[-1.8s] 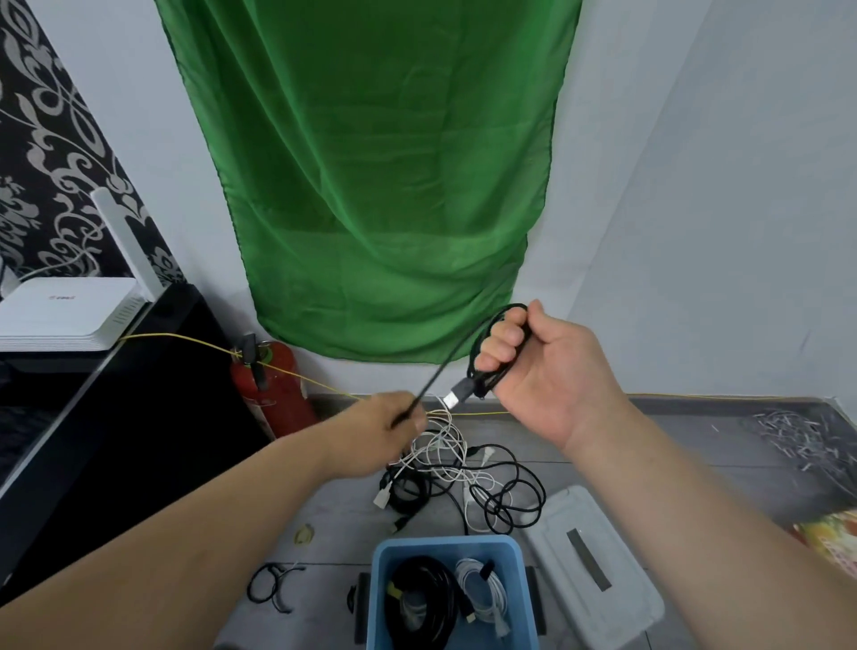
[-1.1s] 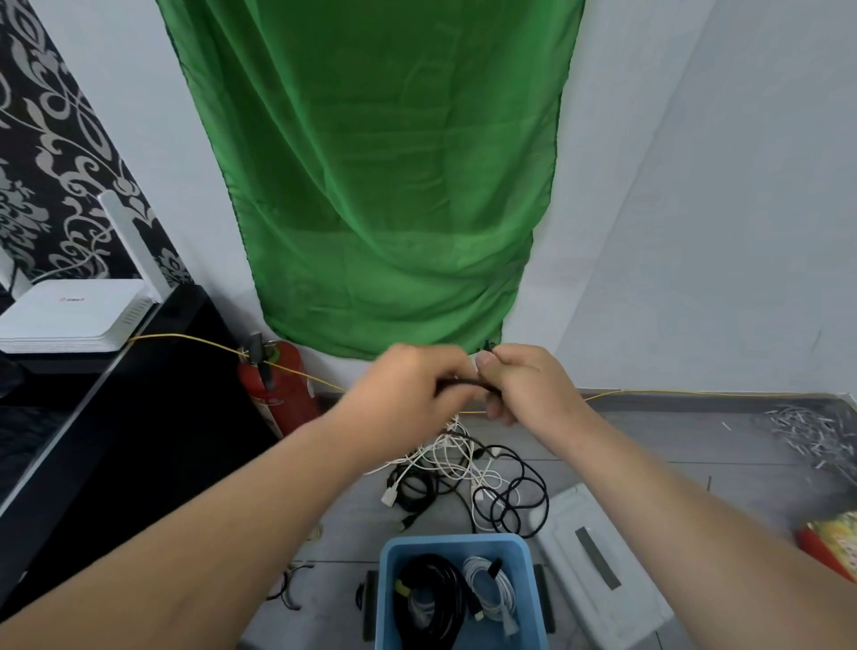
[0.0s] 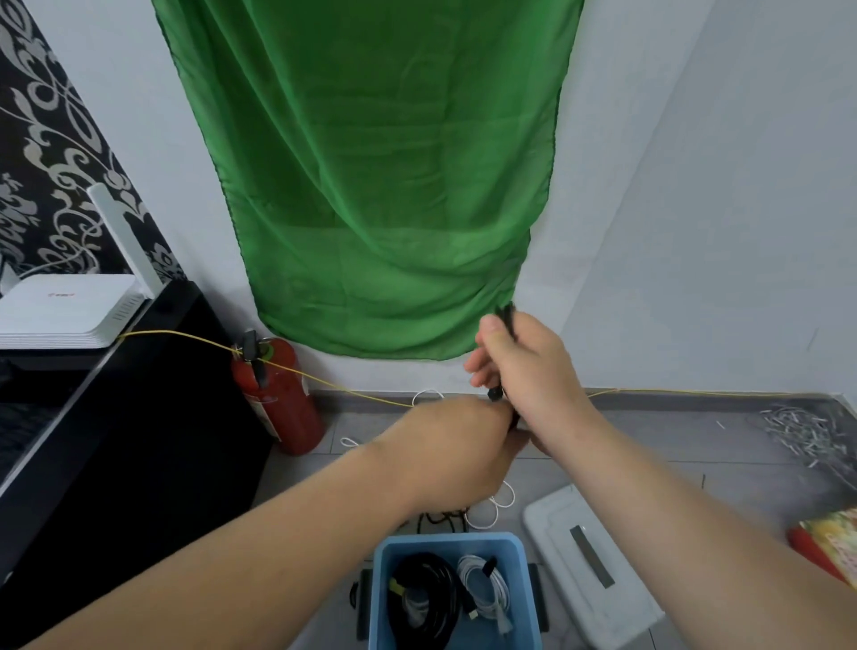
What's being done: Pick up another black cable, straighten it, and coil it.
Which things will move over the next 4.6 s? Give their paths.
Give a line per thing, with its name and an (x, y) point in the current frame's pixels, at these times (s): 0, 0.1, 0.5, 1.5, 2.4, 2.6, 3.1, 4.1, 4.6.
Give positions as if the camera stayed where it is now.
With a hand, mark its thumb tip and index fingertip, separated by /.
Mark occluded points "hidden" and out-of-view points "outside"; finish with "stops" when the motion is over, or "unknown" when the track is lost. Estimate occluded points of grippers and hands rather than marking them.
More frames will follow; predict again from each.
black USB cable: (501, 382) (495, 337) (449, 397) (458, 364) (533, 344) (539, 345) (469, 360) (565, 373) (511, 367)
left hand: (522, 425)/(505, 419) (510, 405)/(502, 399) (433, 371)/(424, 357) (463, 369)/(436, 364) (415, 422)/(418, 426) (465, 428)/(455, 430) (438, 381)/(469, 382) (305, 423)/(299, 427) (478, 391)/(482, 382)
right hand: (489, 320)/(482, 345) (475, 332)/(479, 363) (432, 357)/(463, 391) (461, 341)/(478, 380) (571, 303)/(560, 307) (563, 303)/(544, 308) (466, 344)/(486, 378) (573, 326)/(577, 366) (537, 311)/(540, 346)

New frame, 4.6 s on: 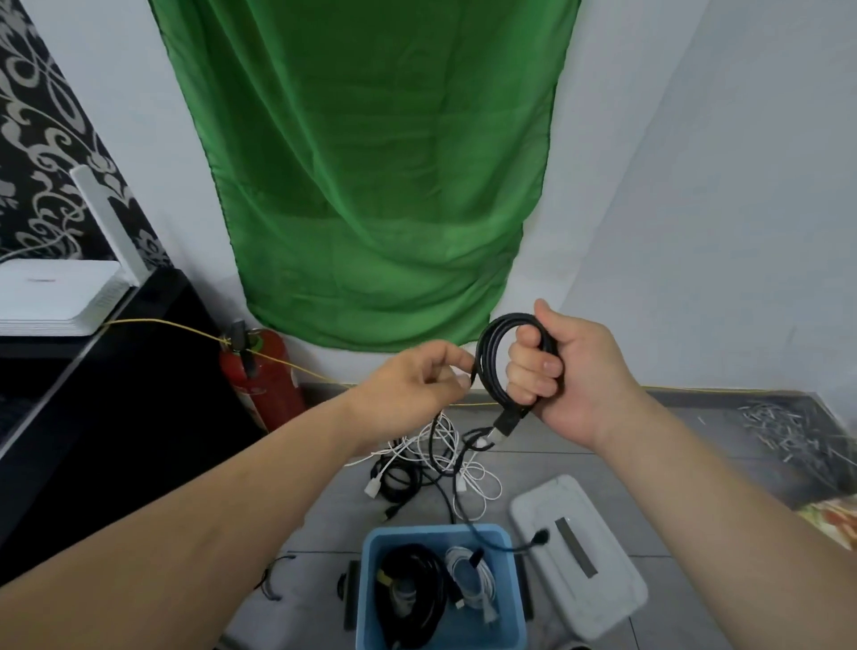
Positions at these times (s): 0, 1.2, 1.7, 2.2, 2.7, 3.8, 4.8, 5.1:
black USB cable: (503, 359) (449, 393) (471, 343) (565, 351) (599, 340) (501, 325) (442, 375) (474, 321)
left hand: (471, 383)/(474, 374) (430, 350)/(432, 353) (451, 389)/(441, 394) (431, 399)/(412, 423) (364, 483)/(329, 483) (453, 359)/(444, 382) (422, 330)/(422, 350) (435, 413)/(432, 420)
right hand: (530, 304)/(532, 339) (451, 346)/(454, 390) (509, 291)/(501, 308) (592, 348)/(604, 330) (638, 315)/(632, 316) (545, 276)/(532, 294) (447, 323)/(447, 367) (506, 268)/(496, 283)

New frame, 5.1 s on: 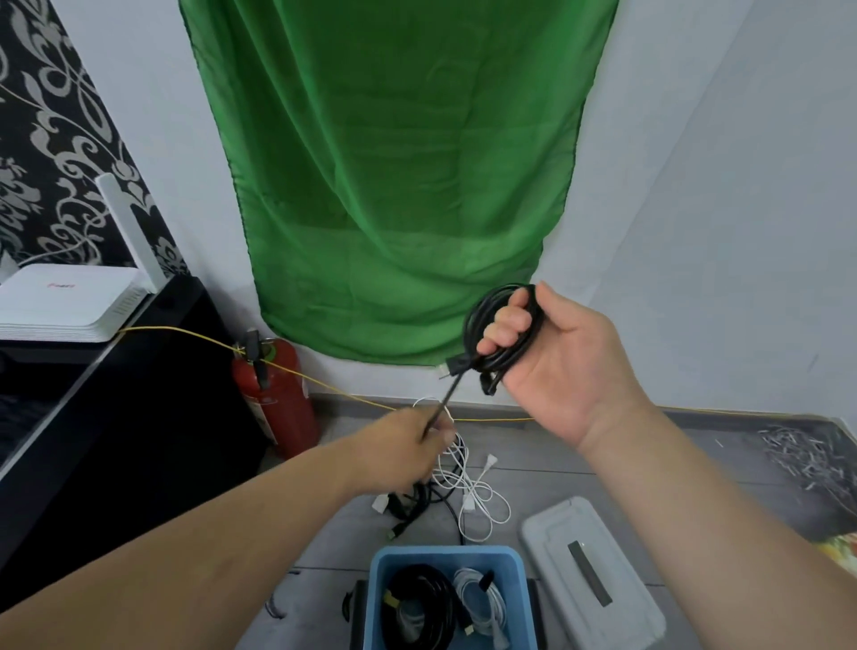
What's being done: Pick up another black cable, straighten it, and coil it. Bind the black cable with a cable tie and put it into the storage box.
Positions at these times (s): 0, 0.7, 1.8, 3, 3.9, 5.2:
black USB cable: (495, 338) (464, 399) (496, 391) (321, 478) (371, 527) (403, 435)
black cable tie: (345, 606) (345, 606) (345, 606) (345, 606) hidden (353, 378)
left hand: (451, 431)/(448, 438) (422, 351)/(425, 352) (460, 408)/(487, 405) (297, 382)/(289, 426) (338, 633)/(335, 616) (347, 397)/(338, 380)
right hand: (531, 286)/(522, 300) (462, 355)/(461, 406) (490, 333)/(476, 370) (282, 476)/(318, 466) (371, 493)/(392, 509) (400, 372)/(408, 388)

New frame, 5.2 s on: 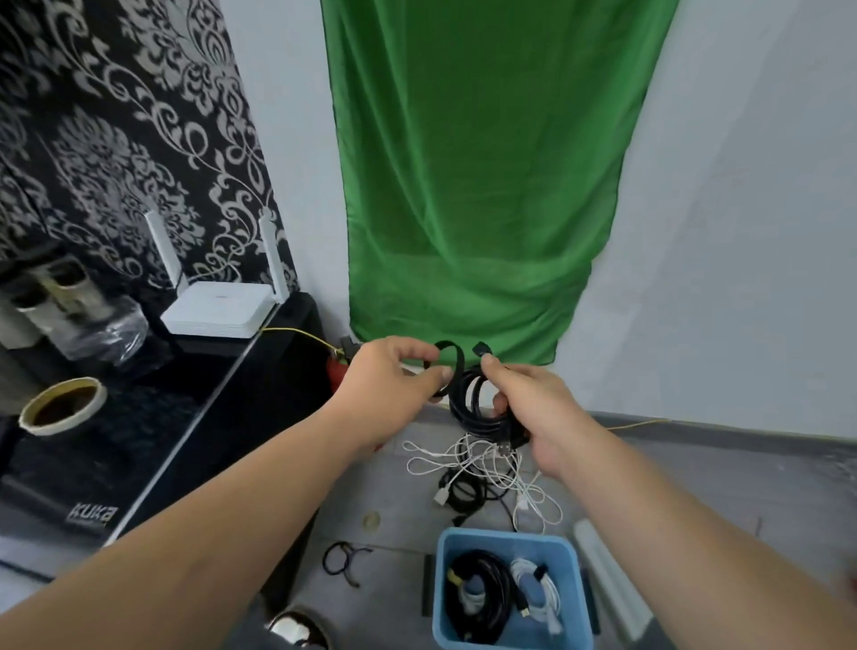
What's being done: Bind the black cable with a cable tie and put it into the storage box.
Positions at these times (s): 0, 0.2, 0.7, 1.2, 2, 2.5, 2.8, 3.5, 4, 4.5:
black USB cable: (482, 405) (478, 404) (474, 407) (472, 399) (478, 404) (463, 420) (457, 413) (464, 411) (460, 429) (456, 438)
black cable tie: (453, 354) (457, 349) (449, 339) (462, 356) (474, 369) (453, 388) (453, 382) (453, 369) (445, 363) (455, 369)
left hand: (448, 367)/(440, 357) (452, 387)/(452, 358) (461, 350)/(442, 369) (458, 358)/(467, 369) (470, 381)/(479, 361) (458, 405)/(449, 383) (460, 391)/(446, 370) (451, 361)/(443, 357) (443, 355)/(451, 352) (456, 359)/(463, 363)
right hand: (482, 356)/(485, 371) (489, 343)/(470, 354) (468, 354)/(466, 371) (476, 362)/(473, 387) (479, 359)/(477, 378) (454, 380)/(457, 400) (455, 366)/(446, 385) (462, 375)/(453, 370) (451, 389)/(453, 380) (446, 403)/(461, 399)

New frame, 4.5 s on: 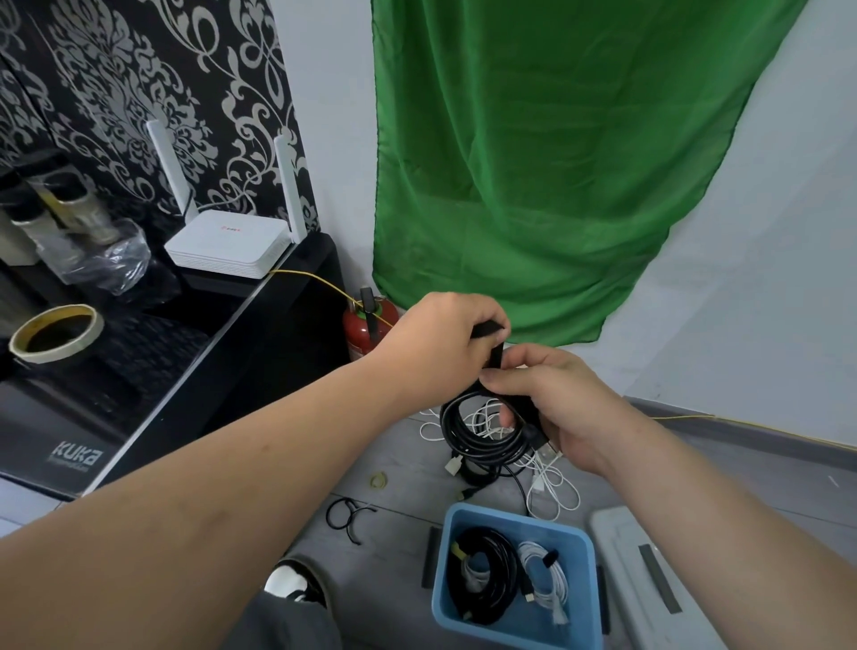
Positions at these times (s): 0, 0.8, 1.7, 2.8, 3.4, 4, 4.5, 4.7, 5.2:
black USB cable: (485, 425) (478, 425) (481, 398) (484, 393) (477, 411) (479, 410) (489, 406) (494, 406) (514, 414)
black cable tie: (493, 343) (488, 340) (497, 353) (496, 349) (483, 367) (476, 365) (492, 362) (494, 362) (519, 376)
left hand: (494, 330)/(502, 335) (489, 324)/(499, 330) (480, 361)/(498, 318) (491, 360)/(500, 353) (482, 375)/(483, 357) (495, 386)/(496, 360) (501, 387)/(495, 334) (509, 381)/(486, 349) (513, 372)/(505, 371)
right hand: (476, 381)/(497, 380) (481, 378)/(497, 374) (489, 344)/(487, 339) (498, 343)/(483, 341) (499, 352)/(477, 356) (496, 369)/(470, 367) (511, 365)/(485, 356) (506, 365)/(489, 356) (527, 378)/(510, 370)

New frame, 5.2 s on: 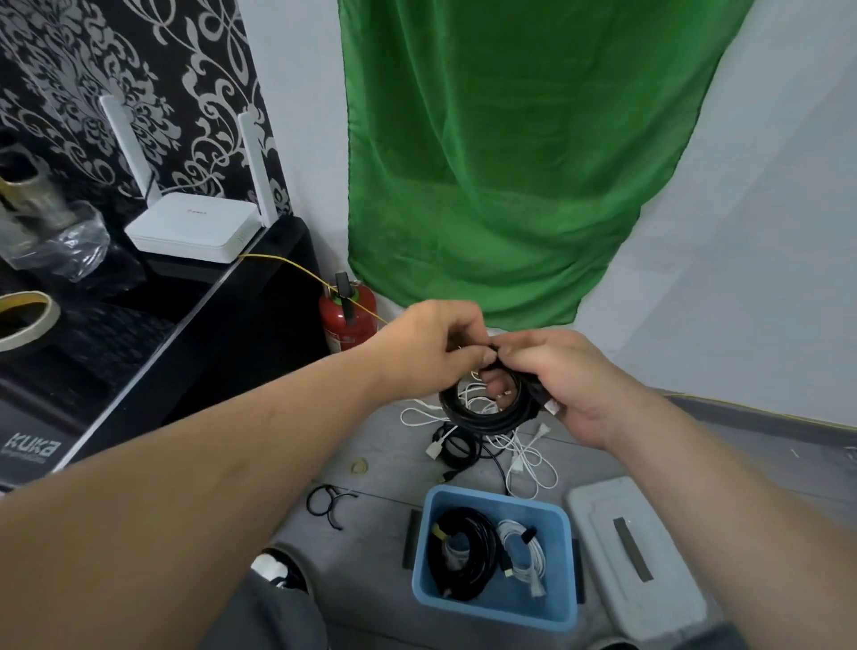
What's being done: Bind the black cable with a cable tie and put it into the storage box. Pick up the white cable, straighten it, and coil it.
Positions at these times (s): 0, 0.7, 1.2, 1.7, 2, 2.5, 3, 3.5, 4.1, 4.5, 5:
black USB cable: (487, 394) (505, 444) (500, 453) (492, 502) (516, 568) (520, 582) (510, 580) stops
white cable: (506, 442) (506, 442) (506, 442) (506, 442) (506, 442) (506, 442) (506, 442) (506, 442) (506, 442) (495, 382) (549, 403)
left hand: (486, 353)/(478, 352) (498, 413)/(490, 408) (489, 435)/(483, 434) (488, 471)/(484, 466) (512, 541)/(507, 535) (513, 552)/(513, 539) (467, 473)/(466, 479) (470, 485)/(453, 479) (459, 452)/(452, 442) (453, 429)/(454, 425) (513, 313)/(515, 331)
right hand: (500, 359)/(485, 351) (550, 424)/(552, 448) (523, 448)/(517, 458) (511, 497)/(512, 508) (529, 551)/(555, 538) (519, 505)/(526, 514) (498, 471)/(494, 477) (499, 445)/(494, 449) (502, 447)/(495, 451) (495, 447)/(492, 453) (499, 397)/(517, 375)

